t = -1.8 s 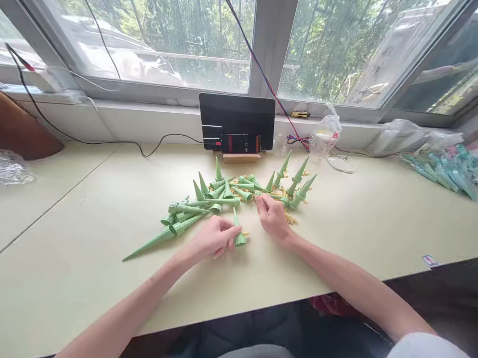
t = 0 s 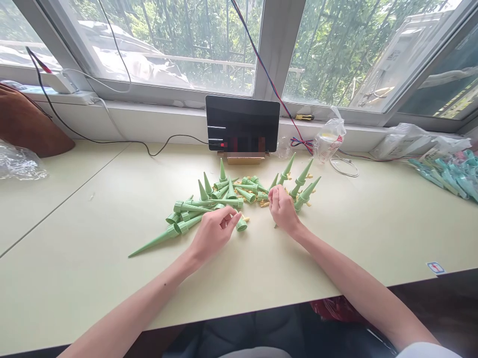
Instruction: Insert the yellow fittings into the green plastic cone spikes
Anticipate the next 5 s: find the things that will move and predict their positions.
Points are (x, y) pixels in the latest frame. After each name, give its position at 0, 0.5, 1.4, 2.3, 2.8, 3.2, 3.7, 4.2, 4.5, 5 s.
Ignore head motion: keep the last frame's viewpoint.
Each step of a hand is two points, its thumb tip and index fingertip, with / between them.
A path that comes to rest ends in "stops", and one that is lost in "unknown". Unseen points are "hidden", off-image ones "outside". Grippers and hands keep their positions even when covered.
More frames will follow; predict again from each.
left hand: (240, 215)/(237, 223) (240, 215)/(237, 223) (239, 216)/(238, 224) (240, 216)/(238, 223) (241, 217)/(239, 222) (237, 217)/(238, 219) (244, 220)/(242, 220) (245, 222)/(245, 224) (245, 222)/(243, 225) (250, 228)/(245, 224)
right hand: (274, 189)/(269, 200) (265, 199)/(262, 194) (260, 204)/(256, 198) (256, 210)/(252, 201) (256, 208)/(251, 199) (256, 208)/(251, 198) (252, 209)/(251, 205) (252, 210)/(255, 211) (251, 210)/(252, 212) (251, 210)/(250, 213)

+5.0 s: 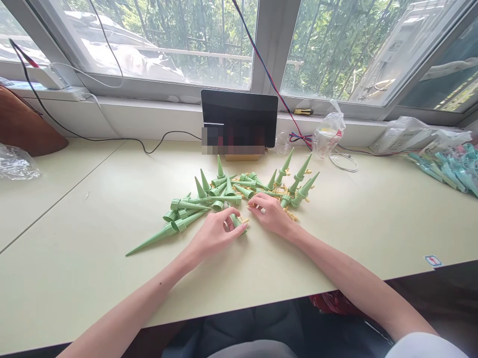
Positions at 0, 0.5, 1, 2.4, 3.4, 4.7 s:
green plastic cone spike: (237, 222) (237, 221) (232, 210) stops
left hand: (248, 225)/(243, 221) (249, 227)/(244, 221) (238, 219)/(238, 207) (237, 217)/(231, 191) (239, 217)/(232, 195) (242, 218)/(236, 200)

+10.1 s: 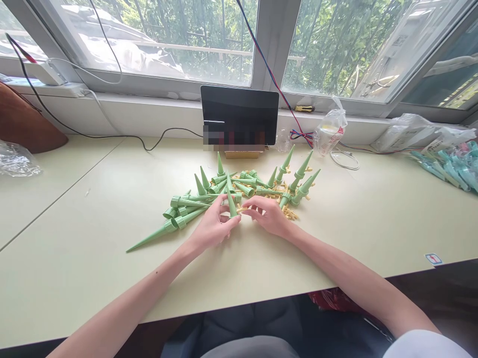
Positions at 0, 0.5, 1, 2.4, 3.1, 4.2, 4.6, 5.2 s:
left hand: (243, 216)/(238, 200) (241, 217)/(239, 198) (241, 219)/(240, 200) (241, 219)/(240, 201) (241, 215)/(238, 197) (242, 218)/(240, 201) (242, 217)/(241, 205) (244, 217)/(246, 212)
right hand: (243, 211)/(243, 211) (243, 211)/(243, 211) (244, 209)/(249, 217) (242, 213)/(260, 221) (241, 217)/(259, 223) (244, 211)/(253, 221) (243, 212)/(246, 215) (245, 211)/(255, 222)

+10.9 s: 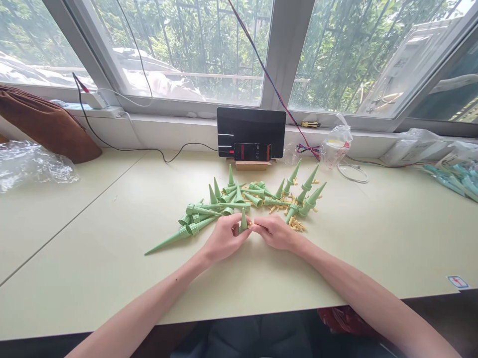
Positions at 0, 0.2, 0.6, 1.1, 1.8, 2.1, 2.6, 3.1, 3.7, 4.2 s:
right hand: (253, 226)/(265, 233) (253, 226)/(265, 233) (253, 223)/(256, 229) (253, 226)/(262, 233) (252, 226)/(263, 234) (253, 225)/(263, 234) (253, 225)/(265, 233) (252, 226)/(259, 235) (253, 225)/(262, 234) (253, 224)/(264, 234)

